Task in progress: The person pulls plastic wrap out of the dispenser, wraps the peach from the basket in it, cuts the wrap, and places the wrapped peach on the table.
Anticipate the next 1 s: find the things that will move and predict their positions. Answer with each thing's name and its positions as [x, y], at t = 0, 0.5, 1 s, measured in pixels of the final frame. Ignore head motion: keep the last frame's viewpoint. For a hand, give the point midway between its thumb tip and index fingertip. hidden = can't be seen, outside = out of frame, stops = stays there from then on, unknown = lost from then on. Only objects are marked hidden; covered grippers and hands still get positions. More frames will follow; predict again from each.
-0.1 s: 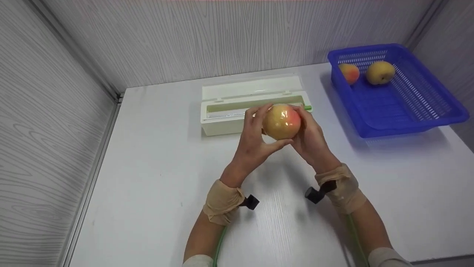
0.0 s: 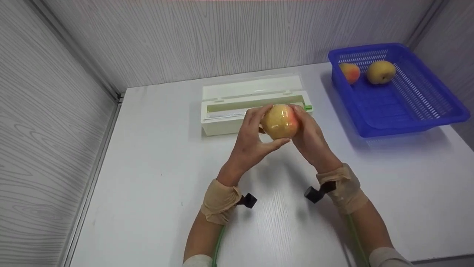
plastic-wrapped peach: [281, 122] [278, 126] [275, 144]
left hand: [278, 120] [273, 122] [272, 142]
right hand: [284, 103] [280, 111] [269, 131]

